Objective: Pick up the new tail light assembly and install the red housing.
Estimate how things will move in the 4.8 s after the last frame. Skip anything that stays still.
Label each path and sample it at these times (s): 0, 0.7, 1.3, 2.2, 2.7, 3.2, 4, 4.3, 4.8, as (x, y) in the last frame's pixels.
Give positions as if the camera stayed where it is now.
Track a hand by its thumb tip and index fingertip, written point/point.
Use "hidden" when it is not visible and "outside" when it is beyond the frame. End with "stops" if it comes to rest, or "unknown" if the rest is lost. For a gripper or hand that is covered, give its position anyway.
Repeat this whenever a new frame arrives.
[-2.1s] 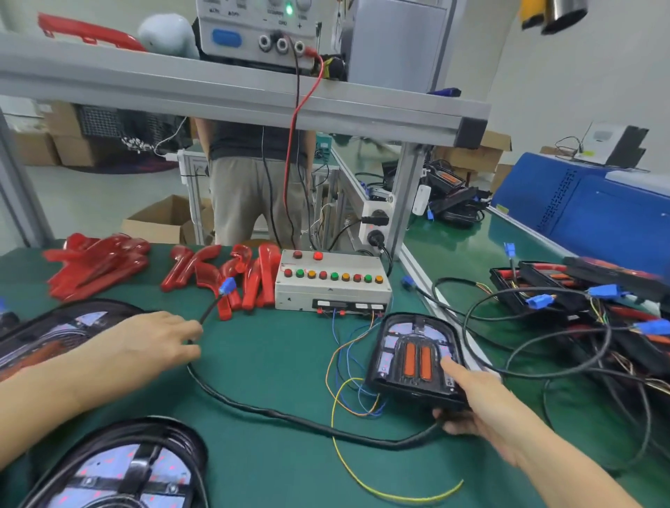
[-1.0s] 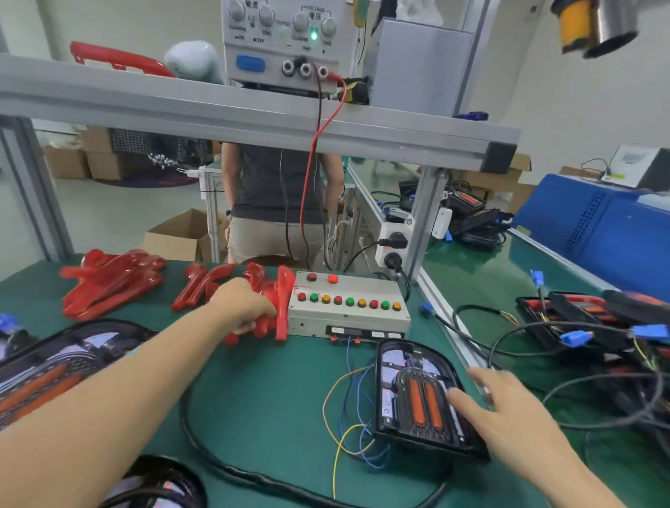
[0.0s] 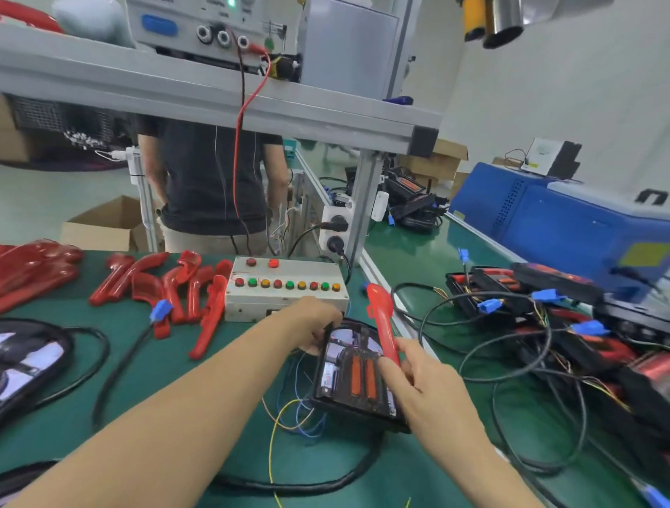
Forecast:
black tail light assembly with cable: (359, 375) (349, 356) (337, 346) (338, 338) (339, 330) hidden hidden (341, 359) (345, 386)
curved red plastic housing: (383, 319) (389, 308) (303, 336) (302, 333) (302, 332) hidden hidden (310, 356) hidden
curved red plastic housing: hidden hidden hidden hidden hidden hidden hidden (121, 219) (352, 299)
left hand: (331, 329)/(333, 329) (331, 308)/(337, 311) (295, 283)/(320, 302) (311, 287)/(311, 285) (319, 286)/(321, 285) unknown
right hand: (381, 357)/(378, 356) (384, 358)/(384, 325) (304, 420)/(323, 367) (319, 389)/(313, 373) (395, 336)/(388, 327) unknown

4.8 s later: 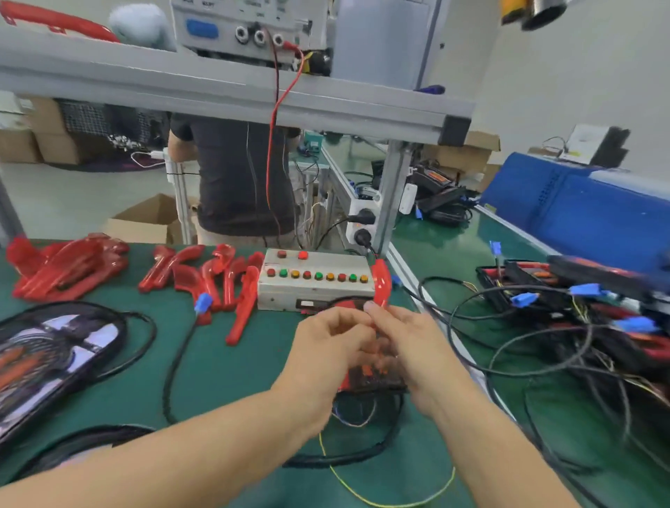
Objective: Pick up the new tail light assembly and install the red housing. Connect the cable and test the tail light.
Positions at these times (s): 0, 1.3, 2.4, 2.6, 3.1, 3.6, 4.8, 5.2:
black tail light assembly with cable: (375, 372) (369, 362) (485, 318) (515, 301) (508, 240) (472, 264) (432, 365) (432, 365)
curved red plastic housing: hidden (346, 363) (458, 285) (496, 267) (480, 207) (449, 238) (412, 351) (412, 351)
curved red plastic housing: (381, 288) (391, 332) (518, 334) (545, 317) (554, 244) (514, 262) hidden (451, 354)
left hand: (372, 341)/(378, 332) (372, 295)/(355, 302) (281, 290)/(275, 289) (232, 335)/(198, 330) (196, 350)/(197, 350) (205, 310)/(194, 294) (374, 304)/(393, 301) (303, 294)/(310, 292)
right hand: (362, 306)/(355, 322) (394, 362)/(394, 331) (510, 309)/(473, 301) (583, 298)/(523, 284) (604, 212)/(517, 219) (535, 228)/(470, 246) (389, 332)/(374, 302) (433, 311)/(434, 295)

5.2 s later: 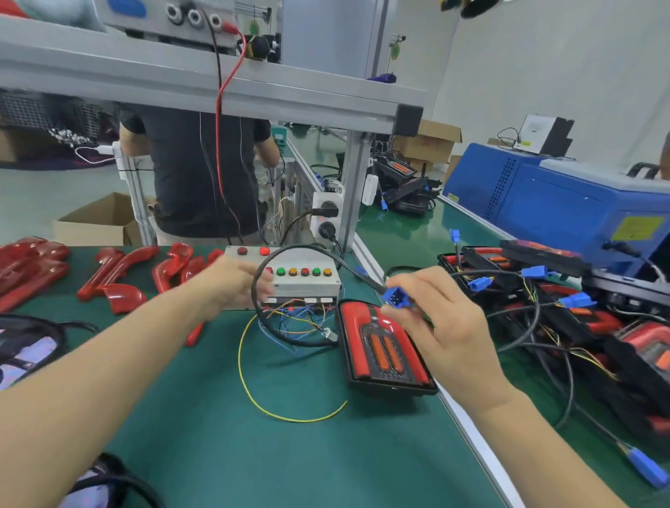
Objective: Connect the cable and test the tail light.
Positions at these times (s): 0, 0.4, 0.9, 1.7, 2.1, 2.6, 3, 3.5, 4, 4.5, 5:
black tail light assembly with cable: (383, 348) (383, 348) (383, 348) (383, 348) (383, 348) (383, 348) (383, 348) (369, 347) (352, 335) (364, 336) (358, 335)
curved red plastic housing: (355, 337) (355, 337) (355, 337) (355, 337) (355, 337) (355, 337) (355, 337) (337, 345) (325, 326) (336, 324) (330, 324)
curved red plastic housing: (410, 351) (410, 351) (410, 351) (410, 351) (410, 351) (410, 351) (410, 351) (396, 329) (385, 323) (393, 331) (390, 329)
white test connector with colored wires: (329, 335) (315, 310) (291, 302) (284, 317) (257, 359) (248, 361) stops
left hand: (263, 291)/(271, 288) (290, 332)/(292, 331) (279, 302)/(289, 300) (279, 313)/(285, 319) (257, 359)/(261, 360) (269, 308)/(279, 305) (290, 382)/(291, 365) (300, 369)/(286, 358) (264, 283)/(263, 266) (220, 285)/(234, 261) (267, 288)/(279, 246)
right hand: (388, 301)/(389, 284) (372, 324)/(364, 311) (326, 312)/(313, 295) (298, 319)/(293, 309) (287, 361)/(288, 339) (290, 424)/(292, 428) (410, 329)/(442, 327) (370, 340)/(374, 346) (372, 326)/(358, 330) (409, 317)/(368, 317) (408, 319)/(366, 318)

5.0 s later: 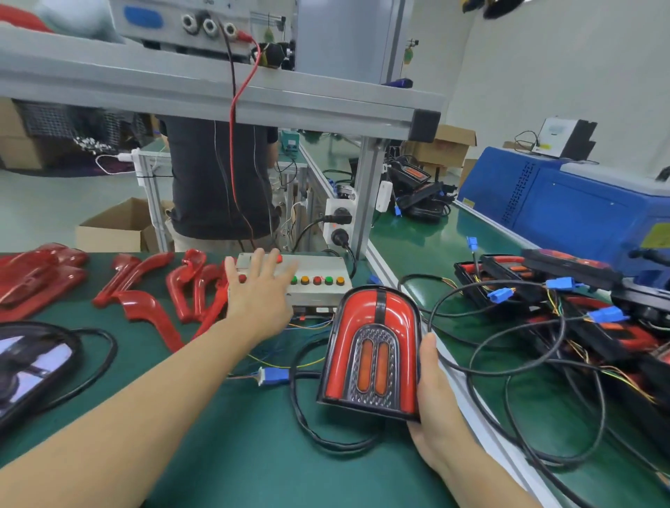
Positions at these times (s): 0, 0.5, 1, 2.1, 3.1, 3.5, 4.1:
black tail light assembly with cable: (374, 353) (379, 352) (386, 353) (386, 352) (408, 367) (408, 367) (381, 358)
curved red plastic housing: (344, 340) (348, 340) (356, 336) (356, 336) (377, 350) (377, 350) hidden
curved red plastic housing: (407, 346) (413, 344) (418, 346) (422, 347) (431, 366) (431, 366) hidden
white test connector with colored wires: (260, 376) (260, 376) (260, 376) (260, 376) (273, 348) (268, 335) (283, 414)
left hand: (278, 296)/(292, 254) (334, 307)/(322, 266) (316, 311)/(327, 271) (317, 297)/(329, 275) (280, 358)/(287, 344) (271, 347)/(283, 330) (338, 354)/(356, 343)
right hand: (425, 333)/(381, 330) (431, 336)/(386, 331) (437, 336)/(390, 328) (444, 337)/(399, 330) (268, 370)/(285, 343) (276, 340)/(288, 338) (352, 316)/(358, 316)

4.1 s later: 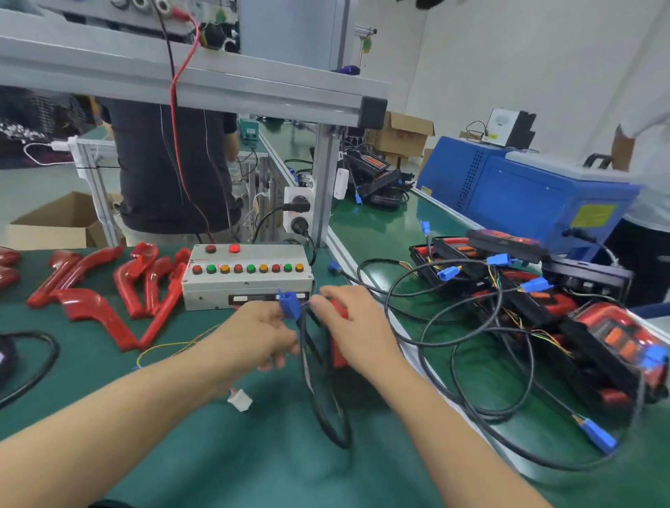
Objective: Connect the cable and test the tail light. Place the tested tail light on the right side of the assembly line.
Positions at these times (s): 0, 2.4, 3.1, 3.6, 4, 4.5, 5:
black tail light assembly with cable: outside outside outside outside outside (94, 372) (312, 196)

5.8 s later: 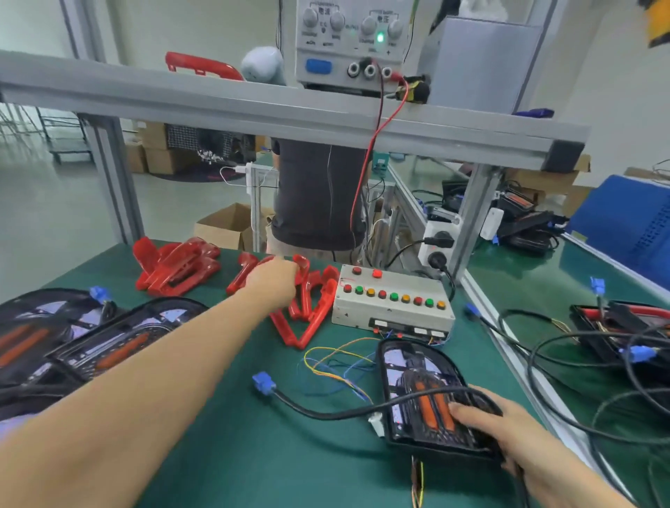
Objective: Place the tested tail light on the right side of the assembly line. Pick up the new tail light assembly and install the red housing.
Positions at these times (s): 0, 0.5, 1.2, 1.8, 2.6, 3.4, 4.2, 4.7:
black tail light assembly with cable: (431, 400) (438, 403) (450, 415) (450, 415) (427, 382) (428, 360) (419, 352) (412, 359)
curved red plastic housing: (283, 325) (283, 316) (453, 328) (458, 320) (477, 326) (401, 352) (393, 350) (381, 358)
left hand: (282, 283)/(295, 278) (267, 283)/(272, 279) (412, 269)/(433, 260) (384, 466)/(393, 472) (397, 311)/(414, 328) (405, 308)/(398, 298) (391, 301)/(385, 289) (389, 308)/(387, 293)
right hand: (442, 420)/(438, 401) (450, 403)/(468, 346) (414, 357)/(410, 343) (432, 358)/(427, 355) (457, 362)/(452, 345) (389, 421)/(400, 379) (401, 418)/(404, 398) (476, 381)/(483, 367)

